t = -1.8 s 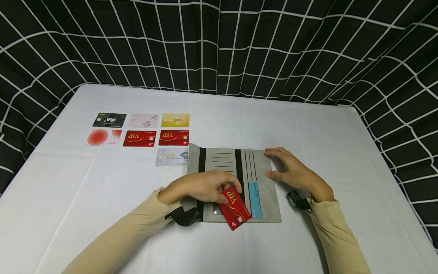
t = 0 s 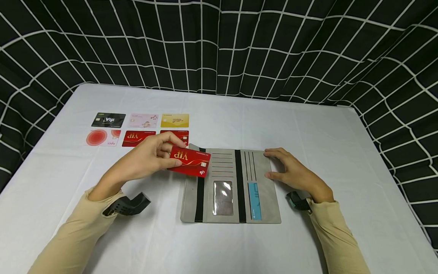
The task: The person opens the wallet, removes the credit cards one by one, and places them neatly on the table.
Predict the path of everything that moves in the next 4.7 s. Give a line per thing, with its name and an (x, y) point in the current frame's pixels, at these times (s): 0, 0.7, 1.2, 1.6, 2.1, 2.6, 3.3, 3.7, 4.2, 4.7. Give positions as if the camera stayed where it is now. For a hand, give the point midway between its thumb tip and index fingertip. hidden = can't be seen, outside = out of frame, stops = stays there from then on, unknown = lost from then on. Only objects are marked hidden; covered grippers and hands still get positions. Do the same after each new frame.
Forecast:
red VIP card: (189, 161) (172, 157) (155, 150) (144, 147) (135, 147) (133, 154) (135, 158) stops
left hand: (186, 157) (171, 150) (154, 144) (143, 141) (135, 143) (132, 150) (134, 154) (133, 154) (135, 149) (145, 148)

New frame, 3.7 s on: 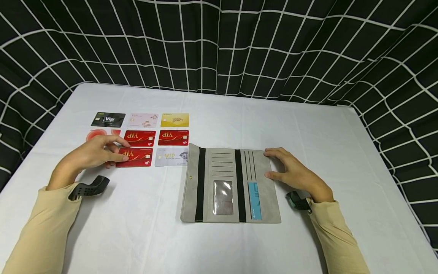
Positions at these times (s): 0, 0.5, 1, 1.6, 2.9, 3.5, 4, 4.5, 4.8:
left hand: (133, 153) (135, 149) (145, 148) (164, 151) (212, 164) (229, 174) (243, 177) (252, 184) (255, 185)

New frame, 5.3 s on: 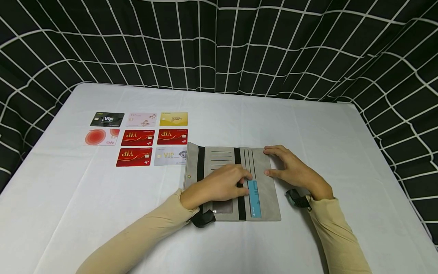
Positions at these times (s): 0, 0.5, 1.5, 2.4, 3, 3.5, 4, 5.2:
light blue VIP card: (255, 199) (254, 199) (254, 198) (252, 199) (249, 199) (244, 204) (237, 202) (204, 172)
left hand: (256, 186) (254, 188) (256, 185) (254, 187) (251, 187) (249, 194) (241, 192) (202, 165)

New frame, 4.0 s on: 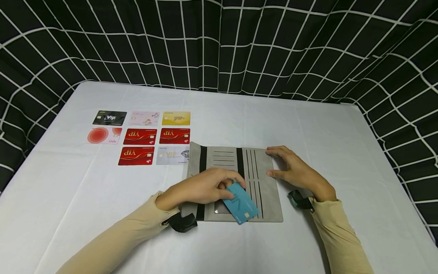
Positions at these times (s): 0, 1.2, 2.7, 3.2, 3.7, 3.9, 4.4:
light blue VIP card: (240, 202) (207, 172) (156, 152) (133, 150) (110, 148) (104, 148) (96, 151)
left hand: (244, 193) (204, 165) (155, 147) (130, 144) (107, 141) (102, 141) (93, 143)

